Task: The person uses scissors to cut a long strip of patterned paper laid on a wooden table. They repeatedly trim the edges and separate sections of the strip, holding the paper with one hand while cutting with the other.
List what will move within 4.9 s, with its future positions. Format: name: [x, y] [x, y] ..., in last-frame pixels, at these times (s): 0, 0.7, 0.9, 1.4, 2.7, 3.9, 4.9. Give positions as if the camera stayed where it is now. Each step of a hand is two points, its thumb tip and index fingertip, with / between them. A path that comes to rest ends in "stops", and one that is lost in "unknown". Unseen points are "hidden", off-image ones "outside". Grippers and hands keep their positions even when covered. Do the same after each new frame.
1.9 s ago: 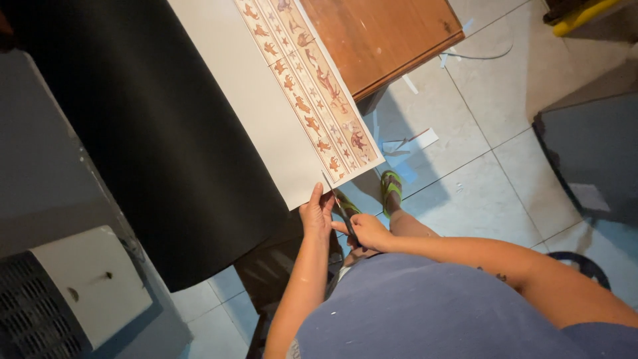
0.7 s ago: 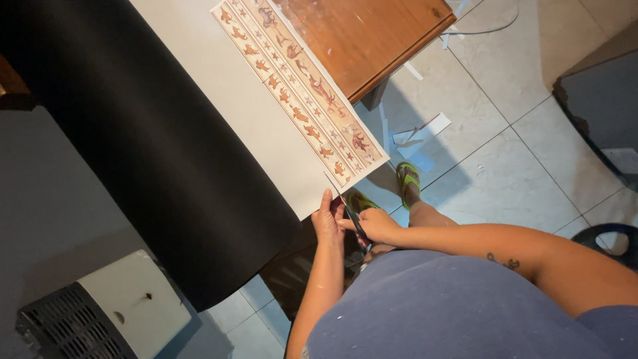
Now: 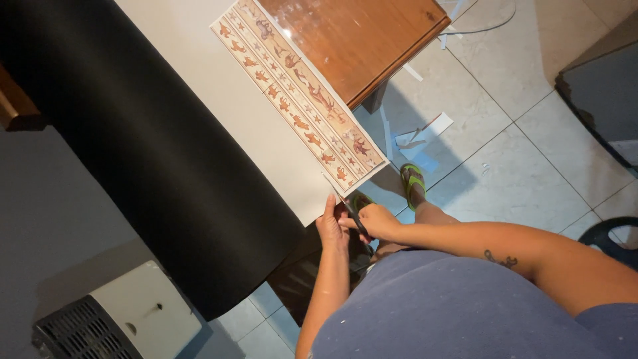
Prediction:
black-handled scissors: [351, 211] [341, 199] [341, 199] [337, 195] [324, 181] [315, 165] [302, 152]
left hand: [335, 196]/[333, 198] [341, 196]/[340, 201] [341, 198]/[341, 203] [332, 199]/[340, 209] [337, 203]/[336, 207] [336, 198]/[333, 197] [336, 197]/[333, 196]
right hand: [356, 223]/[361, 235] [348, 210]/[349, 224] [345, 211]/[351, 224] [336, 205]/[347, 218] [310, 193]/[333, 206] [297, 178]/[325, 192] [285, 162]/[313, 178]

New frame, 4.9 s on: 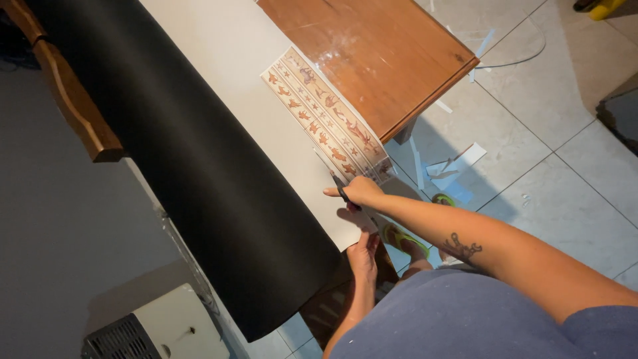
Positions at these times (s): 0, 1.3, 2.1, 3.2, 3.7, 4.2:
black-handled scissors: [337, 182] [327, 164] [327, 166] [316, 156] [309, 150] [306, 146]
left hand: [368, 224]/[365, 224] [367, 226]/[367, 228] [368, 188]/[363, 187] [369, 186]/[349, 176] [365, 179]/[342, 162] [363, 176]/[343, 162]
right hand: [322, 191]/[347, 206] [313, 181]/[335, 158] [319, 179]/[336, 159] [298, 172]/[329, 169] [296, 162]/[322, 172] [287, 160]/[316, 148]

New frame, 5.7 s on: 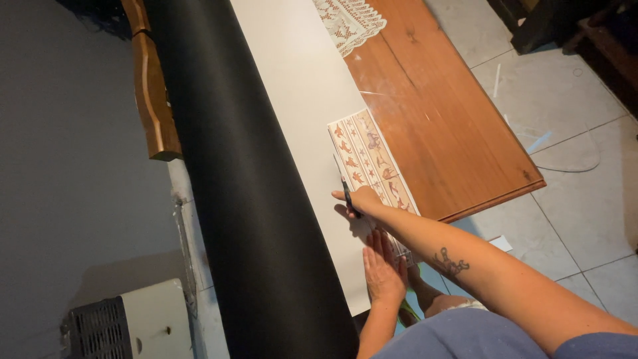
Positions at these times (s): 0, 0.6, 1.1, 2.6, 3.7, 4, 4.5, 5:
black-handled scissors: [345, 186] [342, 179] [339, 172] [333, 149] [331, 142] [374, 198] [509, 249] [535, 185]
patterned paper strip: [376, 177] [376, 177] [376, 177] [376, 177] [376, 177] [376, 177] [376, 190] [379, 200]
left hand: [403, 257]/[382, 234] [403, 261]/[379, 251] [403, 257]/[380, 244] [400, 262]/[384, 233] [402, 259]/[385, 234] [406, 263]/[385, 244] [398, 237]/[374, 226] [383, 222]/[380, 227]
right hand: [332, 192]/[347, 205] [329, 185]/[341, 196] [327, 178]/[341, 190] [319, 152]/[335, 168] [318, 149]/[334, 164] [362, 206]/[390, 207] [496, 264]/[510, 278] [526, 203]/[537, 209]

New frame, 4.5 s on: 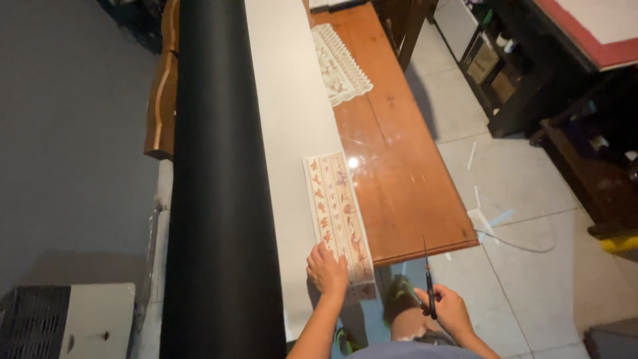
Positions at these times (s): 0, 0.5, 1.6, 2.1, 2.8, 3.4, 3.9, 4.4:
black-handled scissors: [429, 279] [458, 228] [472, 272] [470, 263] [466, 255] [325, 230] [318, 225] [309, 219]
patterned paper strip: [338, 219] [343, 225] [321, 152] stops
left hand: [343, 258]/[323, 243] [332, 242]/[329, 247] [307, 147]/[305, 153] [305, 162]/[301, 159] [332, 189]/[315, 176] [349, 238]/[335, 220] [340, 236]/[328, 218] unknown
right hand: [416, 291]/[427, 306] [448, 242]/[458, 249] [456, 277]/[463, 282] [454, 269]/[458, 277] [451, 261]/[454, 269] [313, 232]/[329, 254] [303, 227]/[334, 223] [300, 223]/[332, 221]

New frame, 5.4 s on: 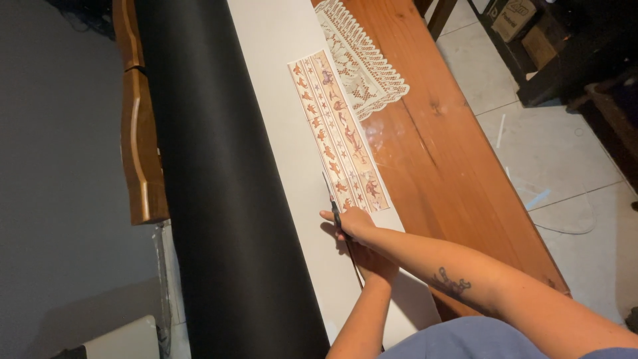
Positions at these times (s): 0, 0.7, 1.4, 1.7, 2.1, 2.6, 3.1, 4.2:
black-handled scissors: [335, 208] [328, 194] [324, 188] [323, 184] [321, 177] [318, 171] [316, 163] [312, 152]
right hand: [320, 213]/[337, 226] [308, 197]/[327, 211] [305, 190]/[321, 205] [304, 190]/[321, 204] [308, 182]/[319, 197] [305, 174]/[317, 181] [302, 169]/[313, 183] [299, 158]/[310, 171]

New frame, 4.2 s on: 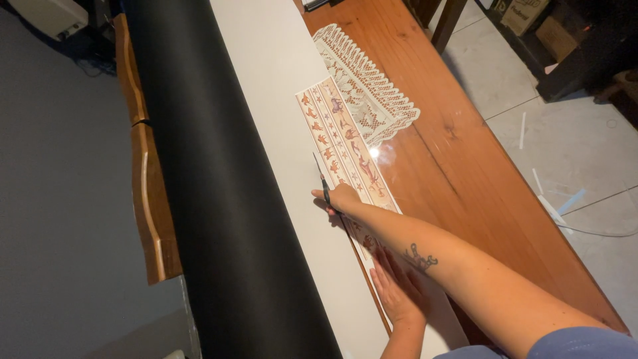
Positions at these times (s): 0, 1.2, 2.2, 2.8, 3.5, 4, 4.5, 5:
black-handled scissors: [325, 185] [318, 173] [314, 159] [312, 154] [307, 140] [301, 132] [298, 126] [297, 123]
left hand: [410, 272]/[384, 251] [410, 279]/[386, 258] [394, 286]/[381, 264] [395, 288]/[386, 266] [397, 282]/[388, 264] [399, 275]/[388, 258] [392, 275]/[384, 256] [390, 278]/[383, 257]
right hand: [312, 193]/[325, 206] [304, 177]/[323, 179] [301, 164]/[315, 175] [298, 160]/[312, 172] [288, 142]/[308, 154] [282, 136]/[300, 148] [283, 127]/[298, 139] [281, 124]/[295, 136]

